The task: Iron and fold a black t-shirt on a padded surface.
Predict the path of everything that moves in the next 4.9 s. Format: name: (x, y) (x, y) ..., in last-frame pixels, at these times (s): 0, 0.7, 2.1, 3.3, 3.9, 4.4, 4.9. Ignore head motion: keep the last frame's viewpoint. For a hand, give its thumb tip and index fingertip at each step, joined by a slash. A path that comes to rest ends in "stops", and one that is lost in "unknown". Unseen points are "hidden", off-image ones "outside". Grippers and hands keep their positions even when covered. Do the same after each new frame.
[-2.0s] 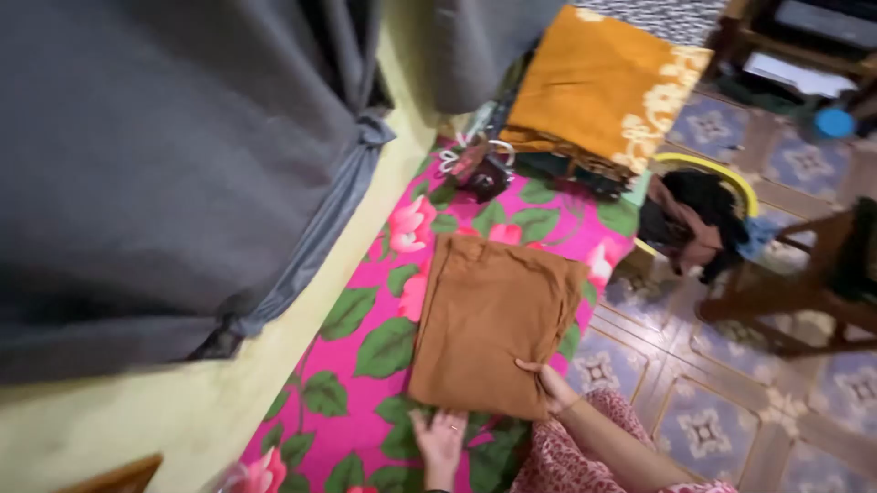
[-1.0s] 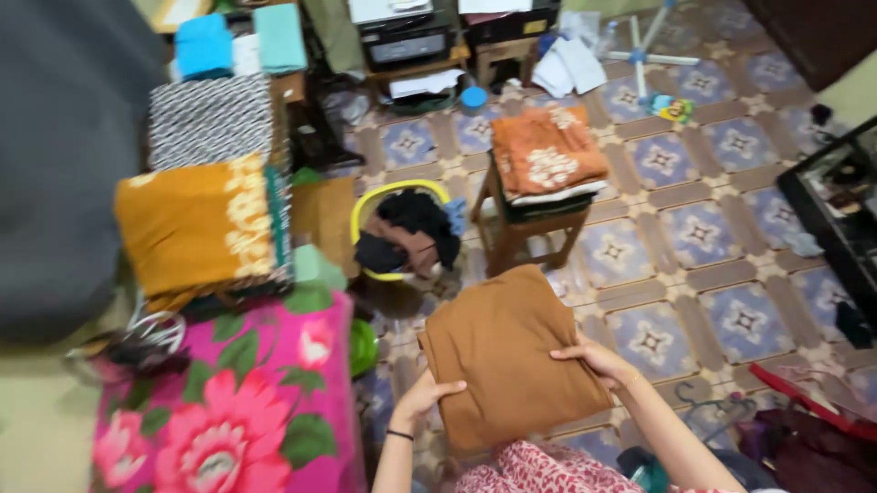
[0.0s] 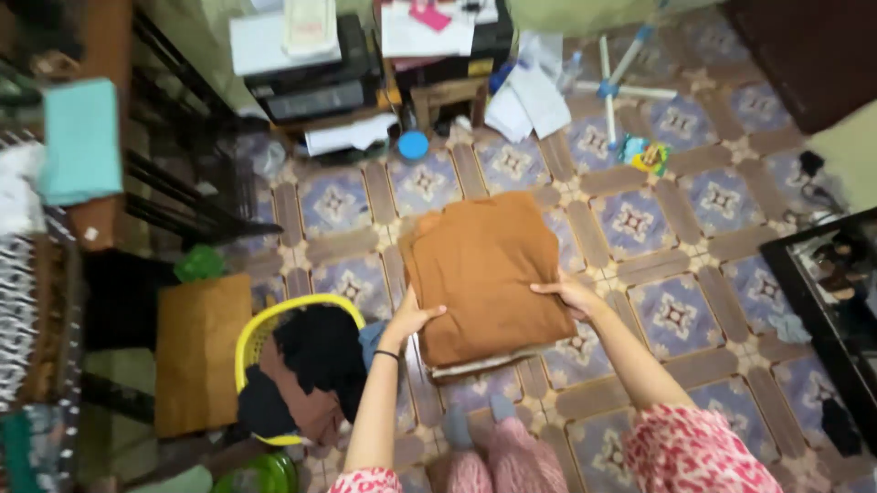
folded tan garment: (486, 278) (502, 287) (575, 268) stops
black t-shirt: (265, 405) (265, 405) (265, 405) (265, 405) (307, 384) (271, 430) outside
crumpled dark brown garment: (304, 397) (304, 397) (304, 397) (379, 357) (395, 333) (382, 364) (389, 368)
left hand: (446, 309)/(425, 267) (469, 342)/(453, 340) (333, 435)/(332, 430) (327, 433)/(334, 424) (335, 428)/(342, 421) (312, 418)/(294, 405) outside
right hand: (532, 286)/(530, 258) (544, 284)/(548, 273) (381, 383)/(387, 366) (370, 415)/(356, 385) (384, 353)/(383, 357) (304, 357)/(301, 361) (344, 463)/(332, 429)

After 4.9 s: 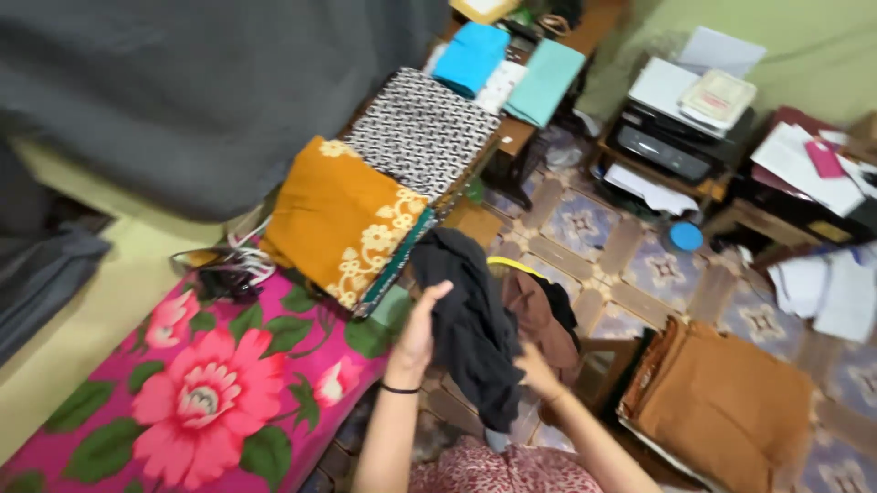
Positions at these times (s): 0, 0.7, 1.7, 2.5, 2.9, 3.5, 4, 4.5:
black t-shirt: (469, 322) (244, 437) outside outside outside outside outside outside
left hand: (443, 287)/(467, 287) outside outside outside outside outside (193, 479)/(194, 481) outside
right hand: (502, 354)/(505, 326) (350, 230)/(329, 227) outside outside (230, 487)/(228, 479) (314, 409)/(327, 397) (326, 397)/(327, 400) (308, 427)/(307, 417)

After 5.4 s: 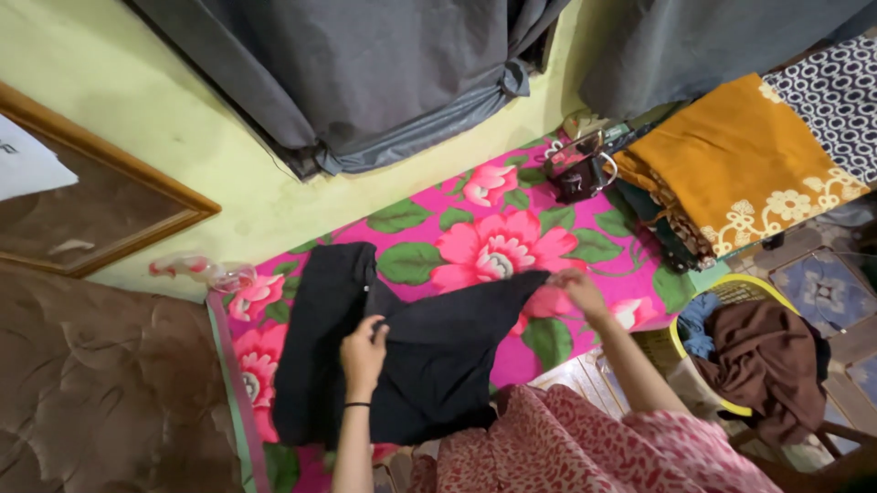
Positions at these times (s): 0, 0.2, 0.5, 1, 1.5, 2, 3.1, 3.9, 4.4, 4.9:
black t-shirt: (397, 349) (406, 349) (418, 341) (432, 308) (424, 299) (409, 286) stops
black clothes iron: (578, 171) (578, 171) (578, 171) (578, 171) (578, 171) (578, 171) (506, 226) (513, 263) (517, 242) (525, 210)
left hand: (390, 330)/(382, 319) (360, 294)/(349, 287) (373, 261)/(364, 256) (408, 220)/(402, 217) (513, 331)/(496, 310) (481, 290)/(468, 269) (451, 313)/(416, 257) (447, 312)/(413, 256) (447, 307)/(411, 251) (447, 306)/(413, 249)
right hand: (554, 284)/(552, 283) (610, 244)/(603, 243) (639, 248)/(640, 234) (574, 237)/(575, 227) (549, 291)/(554, 302) (593, 228)/(618, 215) (489, 226)/(514, 228) (497, 276)/(518, 270) (501, 258)/(520, 253) (506, 230)/(526, 221)

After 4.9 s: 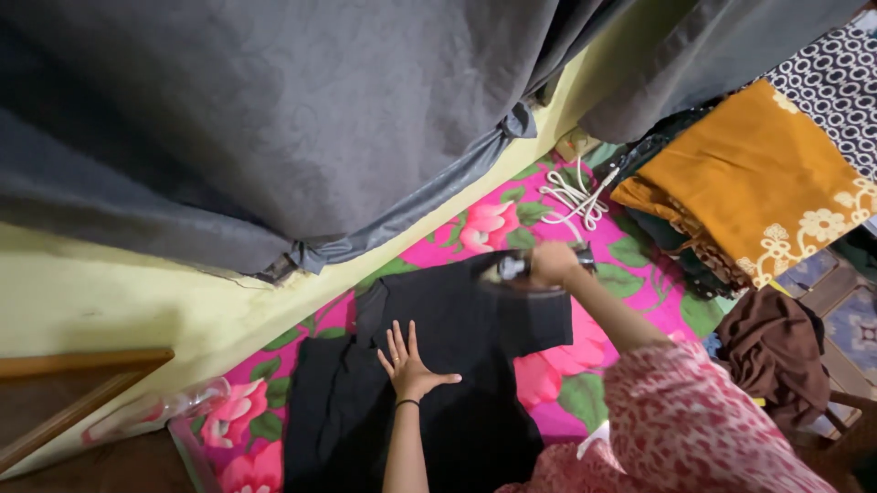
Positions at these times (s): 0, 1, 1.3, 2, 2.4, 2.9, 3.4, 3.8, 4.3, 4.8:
black t-shirt: (422, 381) (422, 381) (422, 381) (422, 381) (422, 381) (422, 381) (422, 381) (422, 381) (396, 420) (470, 428)
black clothes iron: (534, 270) (532, 306) (533, 307) (526, 262) (537, 302) (535, 294) (597, 253) (631, 253) stops
left hand: (458, 380)/(407, 319) (457, 379)/(406, 320) (457, 379)/(405, 319) (456, 378)/(405, 317) (456, 376)/(404, 316) (455, 380)/(404, 319) (442, 378)/(414, 347) (389, 404)/(364, 383) (363, 439)/(332, 434) (412, 451)/(374, 417)
right hand: (511, 287)/(529, 270) (512, 324)/(519, 302) (516, 324)/(525, 303) (506, 275)/(530, 263) (514, 319)/(516, 297) (517, 313)/(520, 291) (604, 263)/(612, 254) (628, 260)/(632, 253) (478, 336)/(494, 351) (621, 410)/(640, 397)

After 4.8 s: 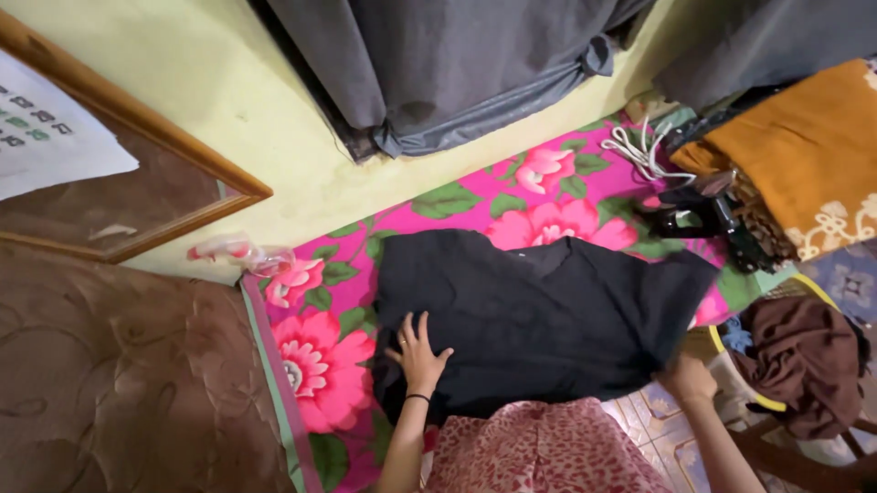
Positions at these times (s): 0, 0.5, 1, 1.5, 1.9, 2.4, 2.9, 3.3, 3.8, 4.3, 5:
black t-shirt: (518, 326) (517, 329) (536, 356) (552, 339) (555, 317) (549, 311) (538, 324) (545, 314) (543, 299) (525, 319) (525, 319)
black clothes iron: (689, 211) (689, 211) (689, 211) (689, 211) (689, 211) (689, 211) (689, 211) (689, 211) (689, 211) (689, 211) (542, 212)
left hand: (451, 351)/(423, 313) (416, 349)/(395, 339) (437, 309)/(421, 310) (463, 254)/(457, 252) (479, 204)/(470, 197) (476, 247)/(467, 241) (422, 265)/(424, 257) (493, 209)/(495, 198) (481, 199)/(471, 183) (457, 252)/(430, 234) (470, 303)/(460, 313)
right hand: (652, 371)/(674, 364) (555, 267)/(554, 260) (554, 295)/(557, 278) (583, 296)/(591, 285) (589, 276)/(592, 278) (490, 310)/(485, 283) (492, 299)/(484, 281) (562, 262)/(570, 262) (578, 258)/(584, 234) (670, 253)/(706, 255) (526, 231)/(539, 205)

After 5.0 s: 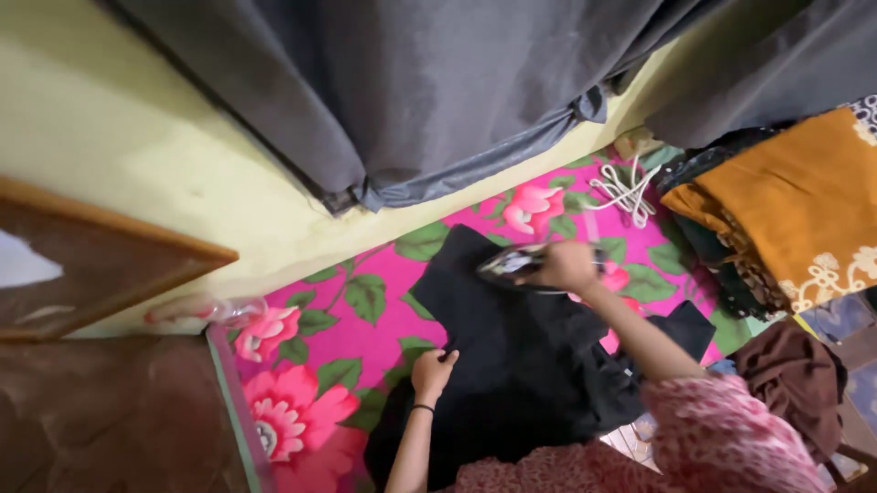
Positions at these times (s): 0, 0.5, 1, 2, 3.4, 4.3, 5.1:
black clothes iron: (537, 267) (488, 265) (482, 279) (501, 289) (483, 297) (525, 256) (696, 249)
left hand: (458, 351)/(447, 359) (461, 368)/(450, 371) (411, 306)/(408, 298) (425, 302)/(421, 300) (383, 280)/(387, 280) (430, 308)/(425, 300) (547, 281)/(564, 266)
right hand: (519, 285)/(534, 255) (472, 280)/(481, 255) (471, 298)/(475, 270) (497, 314)/(498, 287) (476, 323)/(493, 303) (509, 266)/(535, 254) (691, 260)/(697, 255)

